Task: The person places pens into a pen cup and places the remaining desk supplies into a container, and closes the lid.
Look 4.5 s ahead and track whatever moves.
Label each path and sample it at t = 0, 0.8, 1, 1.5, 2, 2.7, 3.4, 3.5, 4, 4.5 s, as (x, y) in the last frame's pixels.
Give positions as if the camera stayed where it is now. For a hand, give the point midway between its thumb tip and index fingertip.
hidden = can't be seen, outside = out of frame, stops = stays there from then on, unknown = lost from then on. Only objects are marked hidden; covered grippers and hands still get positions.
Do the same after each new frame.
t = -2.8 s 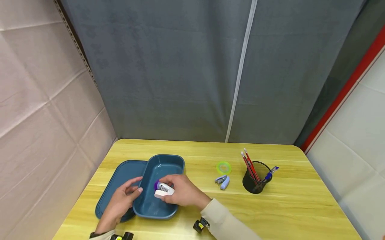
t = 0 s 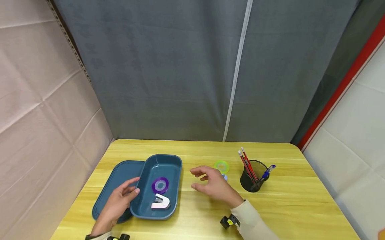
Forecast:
light blue mini stapler: (226, 177) (226, 177) (226, 177) (220, 181) (219, 182) (220, 182) (216, 177) (214, 176) (205, 171) (195, 167)
right hand: (190, 180) (214, 178) (216, 180) (217, 182) (217, 183) (217, 183) (212, 178) (211, 177) (201, 172) (192, 169)

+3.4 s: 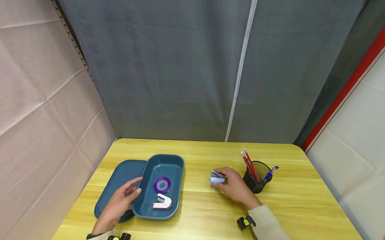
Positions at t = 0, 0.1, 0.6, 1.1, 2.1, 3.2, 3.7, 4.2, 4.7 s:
light blue mini stapler: (218, 177) (216, 177) (207, 171) (198, 168) (177, 164) (172, 175) stops
right hand: (214, 178) (213, 178) (203, 173) (194, 169) (173, 165) (169, 167) (172, 167) (176, 166) (182, 166)

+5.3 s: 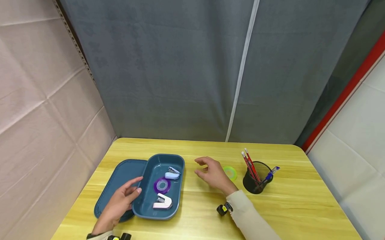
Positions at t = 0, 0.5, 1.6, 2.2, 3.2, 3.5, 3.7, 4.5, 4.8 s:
green tape roll: (230, 173) (230, 173) (224, 173) (223, 173) (223, 174) (223, 174) (223, 174) (215, 169) (209, 168)
right hand: (194, 167) (204, 169) (220, 170) (220, 173) (220, 174) (220, 173) (221, 172) (214, 167) (207, 166)

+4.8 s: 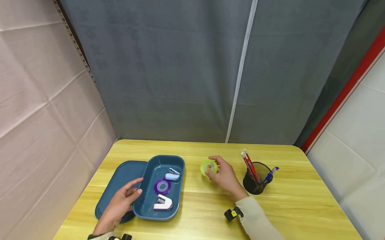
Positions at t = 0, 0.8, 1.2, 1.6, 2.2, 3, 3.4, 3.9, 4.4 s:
green tape roll: (209, 168) (189, 165) (181, 167) (174, 170) (163, 175) (162, 183) stops
right hand: (207, 166) (187, 164) (179, 165) (171, 167) (161, 172) (162, 173) (164, 172) (165, 172) (168, 172)

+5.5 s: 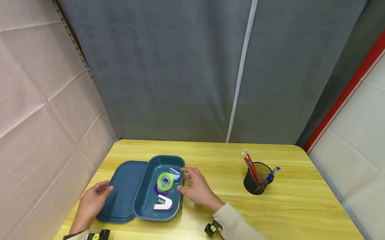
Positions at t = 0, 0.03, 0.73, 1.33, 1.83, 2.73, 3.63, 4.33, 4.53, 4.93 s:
blue container lid: (123, 191) (123, 191) (123, 191) (122, 191) (121, 190) (120, 188) (121, 181) (136, 181) (142, 181) (154, 180)
left hand: (108, 184) (107, 185) (101, 191) (100, 193) (99, 191) (99, 186) (107, 172) (134, 170) (145, 173) (161, 177)
right hand: (178, 180) (178, 180) (176, 184) (176, 183) (177, 184) (177, 183) (179, 180) (172, 174) (166, 172) (162, 167)

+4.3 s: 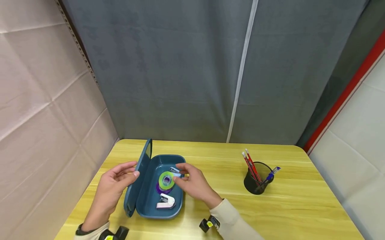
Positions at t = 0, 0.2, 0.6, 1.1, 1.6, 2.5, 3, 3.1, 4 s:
blue container lid: (138, 179) (145, 178) (155, 177) (157, 178) (157, 181) (159, 181) (161, 183) stops
left hand: (136, 169) (147, 172) (163, 176) (168, 176) (156, 172) (141, 178) (142, 179) stops
right hand: (173, 173) (167, 171) (164, 166) (166, 169) (168, 168) (177, 171) (182, 175) stops

